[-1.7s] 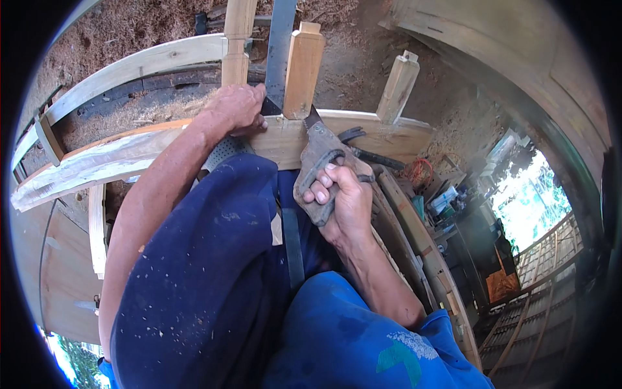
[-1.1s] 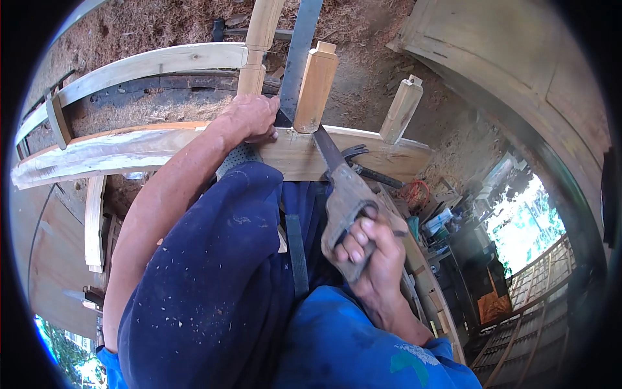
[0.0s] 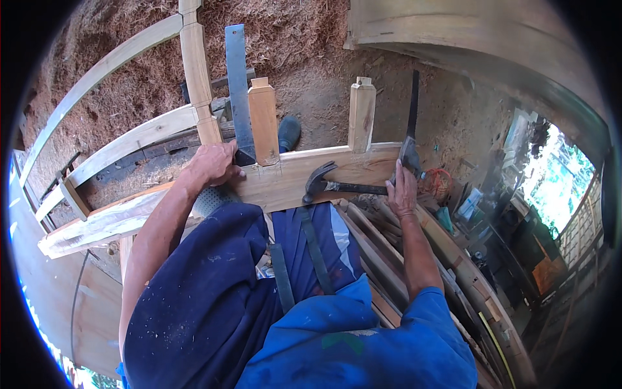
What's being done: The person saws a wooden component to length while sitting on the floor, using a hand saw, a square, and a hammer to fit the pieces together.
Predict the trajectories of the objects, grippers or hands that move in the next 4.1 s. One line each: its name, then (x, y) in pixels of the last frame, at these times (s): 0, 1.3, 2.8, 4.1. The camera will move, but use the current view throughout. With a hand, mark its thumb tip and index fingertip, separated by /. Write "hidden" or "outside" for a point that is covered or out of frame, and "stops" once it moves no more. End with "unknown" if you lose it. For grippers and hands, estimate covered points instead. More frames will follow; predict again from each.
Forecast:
hand saw with grey handle: (409, 146) (387, 158) (387, 158) hidden
metal try square: (238, 97) (246, 91) (236, 92) (289, 79)
claw hammer with black handle: (345, 187) (315, 66) (336, 190) (345, 193)
left hand: (241, 173)/(227, 154) (247, 172)/(235, 154) (242, 171)/(228, 153) (326, 167)/(326, 148)
right hand: (389, 182)/(401, 158) (329, 87)/(338, 80) (343, 200)/(348, 188) (324, 133)/(318, 132)

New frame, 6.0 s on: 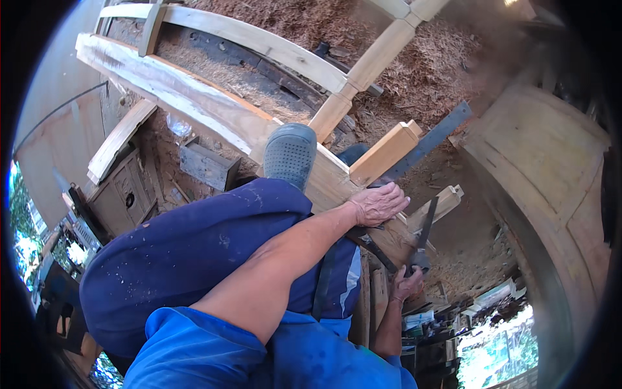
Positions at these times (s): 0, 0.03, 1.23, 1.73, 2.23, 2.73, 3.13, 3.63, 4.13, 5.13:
hand saw with grey handle: (421, 250) (425, 251) (350, 232) (355, 210) (352, 200) (351, 195) (354, 189) (356, 176) (353, 174) (357, 191)
right hand: (404, 268)/(416, 267) (406, 269)/(417, 268) (339, 305)/(371, 267) (327, 293)/(365, 243) (331, 271)/(363, 227) (332, 254)/(363, 212) (334, 247)/(362, 204) (335, 240)/(363, 199) (331, 229)/(360, 187) (329, 247)/(361, 209)

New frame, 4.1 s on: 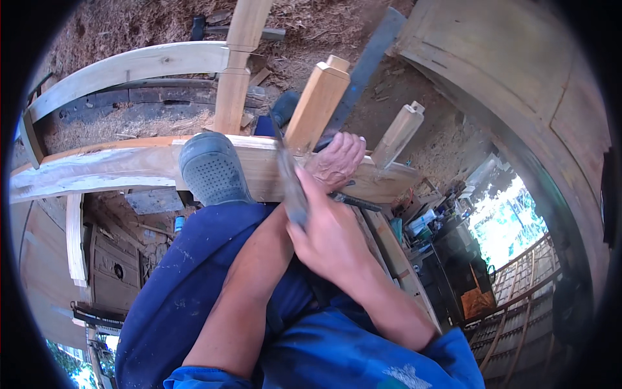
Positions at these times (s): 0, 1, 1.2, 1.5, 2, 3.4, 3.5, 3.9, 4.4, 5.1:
hand saw with grey handle: (286, 163) (300, 189) (288, 162) (305, 190) (301, 194) (192, 2) stops
metal try square: (363, 71) (353, 68) (356, 69) (357, 66) (351, 68) (365, 71) (358, 71) (351, 71) (358, 78) (349, 89)
claw hammer with black handle: (357, 202) (357, 202) (357, 202) (357, 202) (357, 202) (344, 200) (339, 196) (408, 184) (396, 46) (403, 61)
right hand: (293, 229)/(301, 169) (299, 256)/(314, 197) (288, 220)/(301, 169) (299, 258)/(316, 196) (301, 261)/(316, 201) (347, 205)/(355, 195) (339, 204)/(347, 193) (403, 192)/(406, 172) (396, 54)/(384, 34) (400, 61)/(402, 58)

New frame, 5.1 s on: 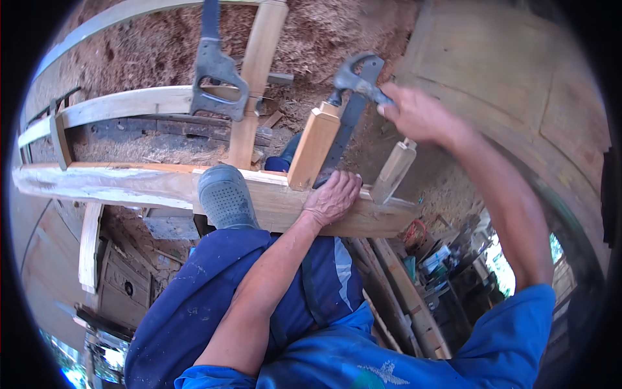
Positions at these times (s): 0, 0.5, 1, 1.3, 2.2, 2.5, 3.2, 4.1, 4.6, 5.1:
metal try square: (345, 128) (335, 116) (331, 113) (332, 113) (346, 87) (349, 95) (326, 112) (335, 113) (330, 128) (323, 142)
claw hammer with black handle: (379, 97) (377, 229) (369, 232) (372, 232) (372, 232) (372, 232) (369, 231) (383, 51) (345, 59) (338, 74)
right hand: (379, 98)/(382, 95) (373, 234)/(384, 233) (369, 232)/(376, 227) (365, 192)/(368, 185) (285, 108)/(280, 104) (292, 119)/(284, 115) (366, 241)/(378, 232) (382, 55)/(377, 45) (344, 61)/(333, 46) (324, 95)/(319, 91)

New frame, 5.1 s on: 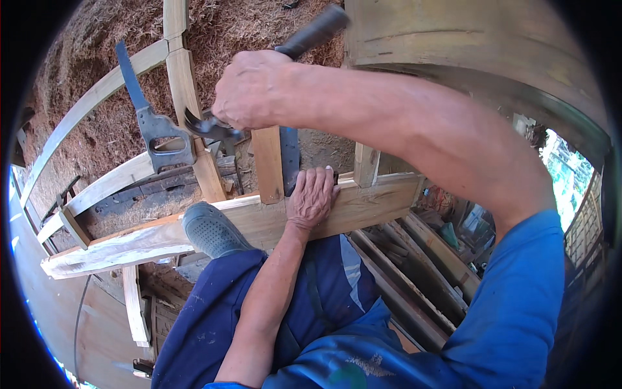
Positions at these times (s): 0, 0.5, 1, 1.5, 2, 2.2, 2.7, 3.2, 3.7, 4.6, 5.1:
hand saw with grey handle: (149, 119) (149, 119) (149, 119) (149, 119) (149, 119) (149, 119) (149, 119) (149, 119) (149, 119) (184, 114) (282, 252)
metal try square: (290, 146) (290, 121) (290, 129) (286, 140) (289, 130) (291, 114) (283, 116) (288, 114) (308, 101) (313, 112) (316, 98)
claw hammer with black handle: (248, 83) (297, 72) (310, 89) (225, 91) (306, 106) (382, 136) (370, 194) (380, 208) (379, 211) stops
left hand: (337, 188)/(328, 167) (334, 188)/(326, 168) (333, 188)/(326, 168) (335, 188)/(326, 168) (337, 187)/(328, 167) (338, 188)/(328, 167) (341, 199)/(324, 166) (342, 198)/(325, 166) (348, 193)/(335, 164) (351, 189)/(339, 162) (350, 188)/(338, 160)
right hand: (243, 109)/(241, 106) (301, 72)/(288, 59) (308, 88)/(299, 77) (232, 114)/(235, 108) (321, 114)/(326, 109) (387, 146)/(389, 144) (371, 203)/(372, 197) (379, 217)/(381, 211) (383, 211)/(387, 203) (229, 214)/(192, 164) (325, 312)/(325, 266)

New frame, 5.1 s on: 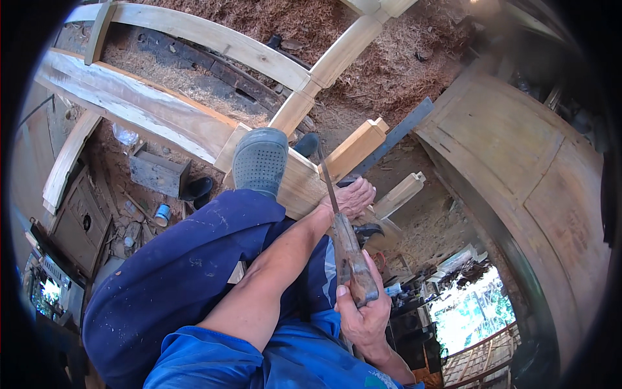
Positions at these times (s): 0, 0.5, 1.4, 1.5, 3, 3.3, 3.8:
hand saw with grey handle: (343, 229) (338, 219) (333, 187) (329, 192) (473, 125) (459, 137) (458, 202)
metal try square: (394, 138) (391, 140) (386, 138) (390, 140) (500, 201) (448, 131) (343, 74)
left hand: (361, 211)/(372, 187) (362, 211)/(373, 187) (360, 212)/(369, 187) (362, 210)/(371, 186) (507, 268)/(515, 207) (385, 147)/(394, 99) (297, 140)/(298, 125)
right hand: (342, 292)/(362, 257) (344, 282)/(362, 246) (329, 264)/(352, 218) (323, 253)/(343, 211) (474, 187)/(481, 169) (433, 146)/(457, 155) (412, 221)/(443, 217)

